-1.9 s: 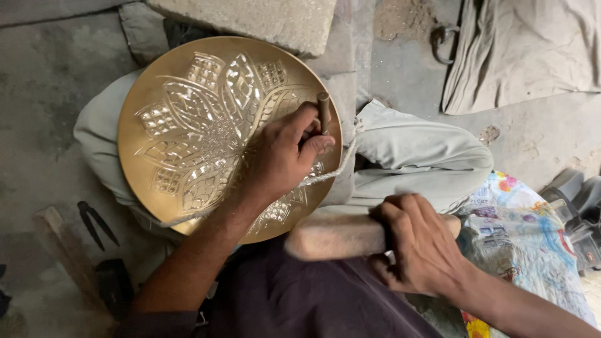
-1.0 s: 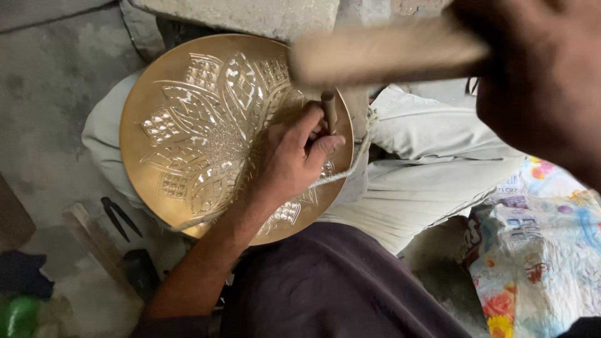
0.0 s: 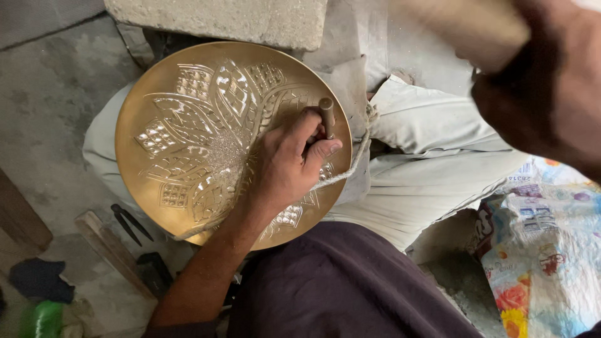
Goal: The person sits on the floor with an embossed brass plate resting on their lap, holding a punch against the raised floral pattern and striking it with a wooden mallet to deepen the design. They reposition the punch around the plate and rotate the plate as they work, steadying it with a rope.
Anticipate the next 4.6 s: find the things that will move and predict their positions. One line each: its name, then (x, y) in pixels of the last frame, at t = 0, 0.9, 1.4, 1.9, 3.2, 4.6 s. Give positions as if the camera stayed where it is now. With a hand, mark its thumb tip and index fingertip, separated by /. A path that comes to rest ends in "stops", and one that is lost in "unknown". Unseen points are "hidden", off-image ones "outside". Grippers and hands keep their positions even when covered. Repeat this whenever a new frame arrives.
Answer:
metal punch: (328, 117) (332, 119) (334, 120) (336, 122) (336, 130) (339, 134)
wooden mallet stick: (484, 33) (466, 37) (514, 41) (511, 59) (457, 83) (468, 101)
left hand: (340, 142)/(327, 128) (339, 142)/(326, 128) (338, 144)/(327, 126) (339, 146)/(328, 132) (340, 151)/(327, 139) (337, 155)/(328, 141)
right hand: (487, 58)/(460, 22) (474, 77)/(465, 37) (469, 85)/(465, 62) (486, 80)/(460, 61) (468, 104)/(464, 68) (475, 128)/(481, 83)

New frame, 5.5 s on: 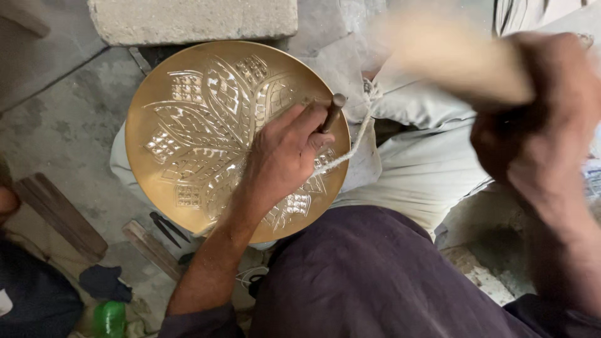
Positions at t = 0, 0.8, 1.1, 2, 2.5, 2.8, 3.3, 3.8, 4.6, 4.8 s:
metal punch: (332, 113) (326, 111) (328, 115) (341, 110) (345, 110) (347, 109) (332, 115) (336, 120) (342, 119) (333, 116)
wooden mallet stick: (484, 70) (518, 65) (501, 55) (475, 55) (466, 70) (513, 89) (498, 73) (441, 101) (524, 83) (466, 111)
left hand: (330, 135)/(328, 112) (327, 132)/(318, 123) (329, 136)/(317, 122) (326, 129)/(337, 109) (329, 130)/(340, 108) (325, 129)/(342, 107) (322, 131)/(330, 112) (320, 137)/(336, 114) (321, 136)/(340, 114) (326, 129)/(331, 112)
right hand: (499, 104)/(489, 63) (477, 113)/(490, 72) (458, 93)/(468, 46) (468, 79)/(473, 63) (478, 87)/(472, 64) (493, 105)/(484, 80) (472, 113)/(499, 88) (443, 103)/(453, 100) (451, 119)/(469, 97) (473, 132)/(489, 109)

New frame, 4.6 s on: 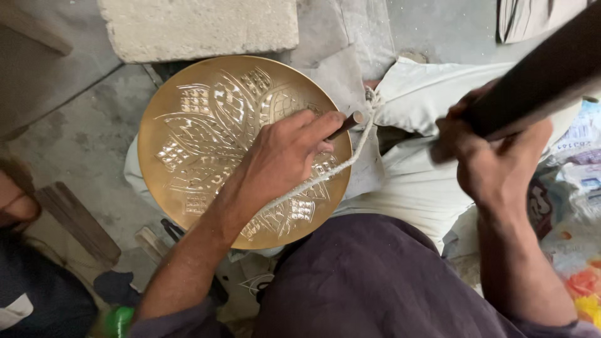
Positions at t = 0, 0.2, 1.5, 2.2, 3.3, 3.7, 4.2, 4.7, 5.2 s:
metal punch: (344, 127) (334, 125) (323, 124) (300, 114) (300, 115) (303, 122) (306, 119) (307, 126) (314, 122)
wooden mallet stick: (521, 89) (466, 118) (396, 97) (476, 76) (462, 44) (411, 75) (455, 68) (411, 99) (440, 109)
left hand: (323, 144)/(341, 123) (328, 137)/(332, 120) (325, 145)/(317, 125) (310, 137)/(296, 115) (308, 137)/(295, 115) (310, 139)/(298, 113) (311, 142)/(302, 116) (309, 145)/(303, 121) (307, 145)/(309, 119)
right hand: (450, 126)/(467, 103) (474, 138)/(489, 115) (430, 142)/(433, 99) (434, 132)/(462, 96) (444, 77)/(445, 24) (447, 90)/(436, 50) (457, 109)/(443, 57) (452, 125)/(450, 66) (451, 153)/(449, 108)

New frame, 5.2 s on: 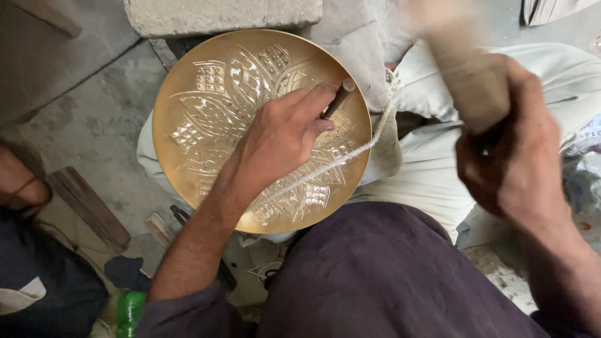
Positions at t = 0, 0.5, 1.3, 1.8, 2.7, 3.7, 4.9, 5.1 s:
metal punch: (337, 100) (341, 101) (348, 103) (351, 104) (316, 82) (314, 87) (317, 96) (318, 89)
wooden mallet stick: (474, 84) (441, 116) (462, 115) (439, 117) (521, 11) (437, 32) (440, 52) (484, 17)
left hand: (329, 124)/(333, 96) (332, 122)/(335, 98) (332, 124)/(346, 95) (336, 126)/(350, 98) (325, 106)/(311, 81) (326, 107)/(312, 93) (324, 110)/(316, 87) (324, 109)/(317, 83)
right hand: (483, 132)/(486, 83) (461, 143)/(470, 93) (446, 166)/(469, 98) (448, 171)/(465, 108) (465, 70)/(501, 4) (471, 58)/outside (463, 60)/(455, 17) (457, 56)/(455, 12)

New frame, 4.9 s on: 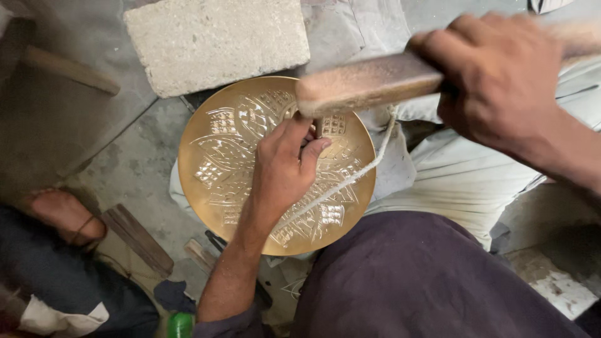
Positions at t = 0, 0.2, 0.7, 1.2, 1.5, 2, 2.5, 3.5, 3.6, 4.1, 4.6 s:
metal punch: (318, 127) (318, 120) (319, 119) (320, 121) (320, 122) (320, 123) (322, 125) (213, 307) (228, 299) outside outside
wooden mallet stick: (427, 73) (464, 37) (463, 38) (491, 33) (452, 47) (461, 55) (453, 110) (534, 205) (534, 205) outside outside
left hand: (327, 138)/(316, 119) (327, 137)/(316, 116) (326, 139)/(317, 117) (326, 141)/(317, 115) (325, 141)/(319, 115) (325, 143)/(318, 117) (325, 145)/(318, 119) (236, 295)/(220, 291) (252, 293)/(237, 288) outside outside
right hand: (452, 77)/(434, 41) (445, 74)/(434, 37) (452, 73)/(442, 46) (451, 65)/(445, 30) (461, 77)/(449, 37) (462, 91)/(459, 50) (467, 119)/(456, 83) (495, 201)/(503, 187) (495, 201)/(500, 190) outside outside

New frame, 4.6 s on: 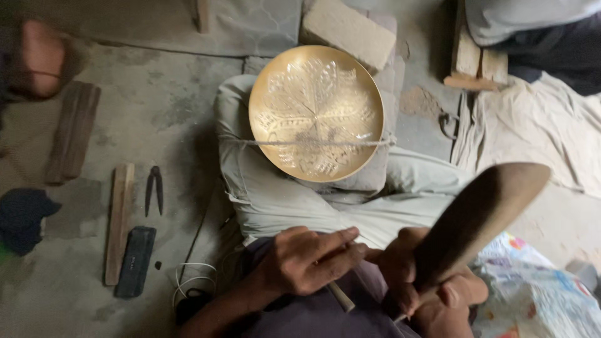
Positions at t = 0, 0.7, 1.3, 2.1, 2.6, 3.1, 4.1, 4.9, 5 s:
metal punch: (338, 296) (341, 290) (341, 301) (337, 297) (352, 265) (342, 137) (382, 94) (385, 99) (386, 100)
wooden mallet stick: (460, 235) (445, 219) (444, 226) (435, 227) (442, 212) (442, 201) (463, 62) (481, 80) (473, 84)
left hand: (351, 254)/(361, 247) (359, 254)/(347, 249) (351, 259)/(354, 258) (352, 270)/(353, 255) (364, 242)/(370, 222) (334, 144)/(336, 128) (390, 105)/(378, 100) (391, 111)/(381, 104) (390, 112)/(380, 105)
right hand: (458, 299)/(415, 273) (459, 273)/(413, 264) (454, 287)/(411, 273) (447, 286)/(406, 271) (447, 264)/(409, 251) (443, 198)/(425, 192) (472, 86)/(479, 56) (479, 99)/(470, 88) (480, 95)/(468, 83)

